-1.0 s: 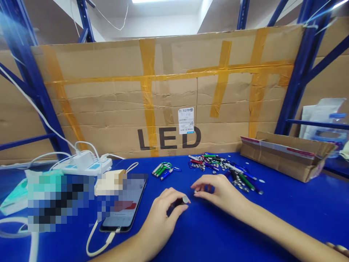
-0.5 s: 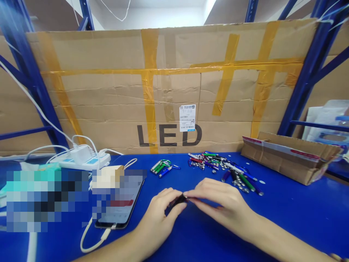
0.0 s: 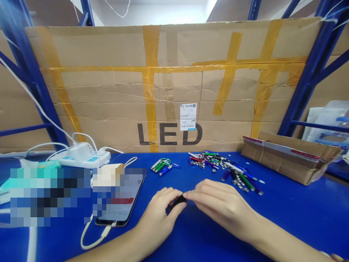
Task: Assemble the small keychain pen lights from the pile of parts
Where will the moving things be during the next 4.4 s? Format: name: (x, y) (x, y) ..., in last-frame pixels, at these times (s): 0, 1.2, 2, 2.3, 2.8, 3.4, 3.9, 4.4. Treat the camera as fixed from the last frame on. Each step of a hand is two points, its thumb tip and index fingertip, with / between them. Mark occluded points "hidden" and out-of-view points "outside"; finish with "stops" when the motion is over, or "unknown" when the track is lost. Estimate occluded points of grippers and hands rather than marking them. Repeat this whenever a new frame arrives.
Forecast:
black pen light barrel: (177, 201) (177, 194) (176, 197) (176, 198) (176, 195) (171, 189) (171, 191) (173, 194)
silver button battery: hidden hidden hidden hidden hidden hidden (221, 171) (214, 168)
left hand: (184, 202)/(186, 207) (181, 195)/(184, 199) (179, 196)/(185, 203) (178, 199)/(186, 205) (182, 197)/(184, 203) (180, 188)/(180, 193) (180, 189)/(183, 197) (182, 193)/(185, 200)
right hand: (196, 199)/(184, 197) (197, 186)/(192, 178) (191, 204)/(184, 201) (190, 203)/(184, 200) (192, 200)/(185, 191) (224, 170)/(223, 169) (223, 170)/(222, 172) (214, 167)/(215, 169)

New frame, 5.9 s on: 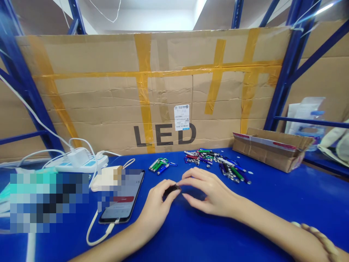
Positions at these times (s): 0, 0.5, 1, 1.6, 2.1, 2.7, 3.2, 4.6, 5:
silver button battery: hidden hidden hidden (213, 166) (184, 182) (180, 187) hidden hidden hidden
left hand: (180, 188)/(182, 192) (178, 185)/(179, 193) (179, 186)/(179, 193) (179, 187)/(180, 194) (182, 189)/(184, 196) (181, 191)/(185, 196) (178, 186)/(181, 186) (180, 190)/(182, 180) (181, 189)/(184, 183)
right hand: (186, 194)/(178, 186) (217, 162)/(214, 158) (215, 163)/(214, 160) (214, 165)/(214, 166) (185, 182)/(186, 183) (185, 193)/(181, 194) (197, 171)/(194, 163) (198, 176)/(195, 168) (196, 178)/(194, 177)

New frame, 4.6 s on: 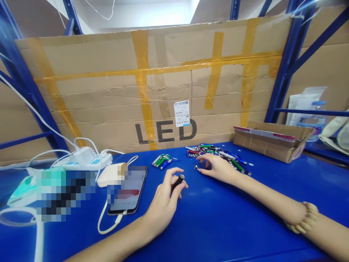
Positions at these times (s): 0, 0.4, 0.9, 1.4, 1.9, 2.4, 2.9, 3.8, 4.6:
black pen light barrel: (177, 183) (177, 183) (177, 185) (177, 186) (177, 187) (178, 184) (177, 185) (181, 191) (189, 197)
silver end cap: (196, 167) (197, 170) (192, 170) (195, 171) (188, 176) (188, 177) (190, 176) (187, 185) (193, 195)
left hand: (182, 181)/(184, 173) (183, 181)/(186, 176) (184, 182)/(188, 182) (184, 183)/(189, 184) (185, 183)/(189, 186) (185, 181)/(188, 187) (183, 181)/(189, 181) (185, 190)/(190, 194) (188, 198)/(192, 206)
right hand: (200, 169)/(196, 162) (198, 171)/(196, 171) (194, 170)/(191, 172) (194, 169)/(188, 167) (188, 175)/(182, 173) (188, 177)/(187, 177) (187, 176)/(187, 174) (190, 182)/(187, 187) (186, 186)/(203, 209)

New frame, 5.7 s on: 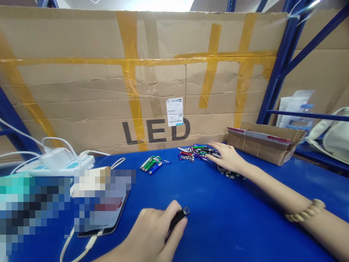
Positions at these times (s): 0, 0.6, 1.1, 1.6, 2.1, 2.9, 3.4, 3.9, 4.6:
black pen light barrel: (177, 218) (181, 217) (182, 216) (181, 216) (177, 218) (171, 209) (146, 184) (147, 189) (150, 197)
small carabiner clip: hidden hidden hidden hidden hidden hidden (172, 160) (157, 188) (161, 196)
silver end cap: (187, 210) (188, 211) (188, 210) (188, 211) (184, 213) (179, 202) (145, 175) (148, 180) (152, 187)
left hand: (183, 218)/(181, 225) (185, 223)/(180, 217) (186, 226)/(179, 215) (184, 226)/(179, 217) (180, 217)/(177, 221) (174, 209)/(176, 214) (156, 176)/(156, 186) unknown

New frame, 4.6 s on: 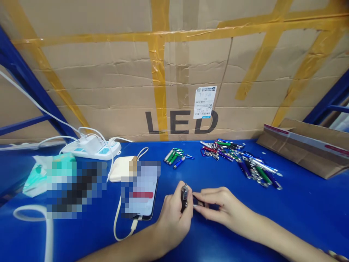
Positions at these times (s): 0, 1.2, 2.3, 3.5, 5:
black pen light barrel: (184, 199) (177, 191) (181, 194) (186, 186) (179, 166)
small carabiner clip: (196, 201) (192, 200) (196, 198) (198, 180) (189, 158)
silver end cap: (185, 189) (177, 181) (181, 184) (194, 181) hidden
left hand: (191, 193)/(188, 203) (188, 186)/(182, 192) (189, 187)/(185, 195) (187, 188)/(190, 179) (198, 219)/(210, 232)
right hand: (195, 208)/(188, 211) (194, 205)/(185, 204) (196, 204)/(192, 205) (201, 180)/(193, 176) (229, 157)/(225, 155)

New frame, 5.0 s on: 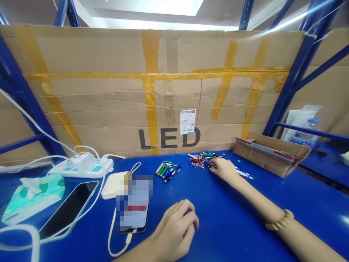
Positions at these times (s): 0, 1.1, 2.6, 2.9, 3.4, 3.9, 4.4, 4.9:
purple pen light barrel: hidden (180, 200) (179, 201) (179, 200) (179, 201) (178, 202) (177, 199) (173, 188)
small silver LED insert: hidden hidden (194, 177) (184, 200) (183, 198) (185, 198) hidden hidden
left hand: (187, 221)/(197, 230) (188, 195)/(187, 207) (185, 195)/(186, 203) (184, 198)/(185, 206) (184, 199)/(187, 205) (182, 198)/(187, 205) (167, 194)/(175, 192) (164, 190)/(174, 179)
right hand: (211, 166)/(208, 165) (212, 166)/(213, 160) (195, 178)/(195, 177) (187, 203)/(183, 199) (188, 201)/(183, 200) (190, 204)/(187, 198) (192, 192)/(190, 184) (182, 204)/(175, 189)

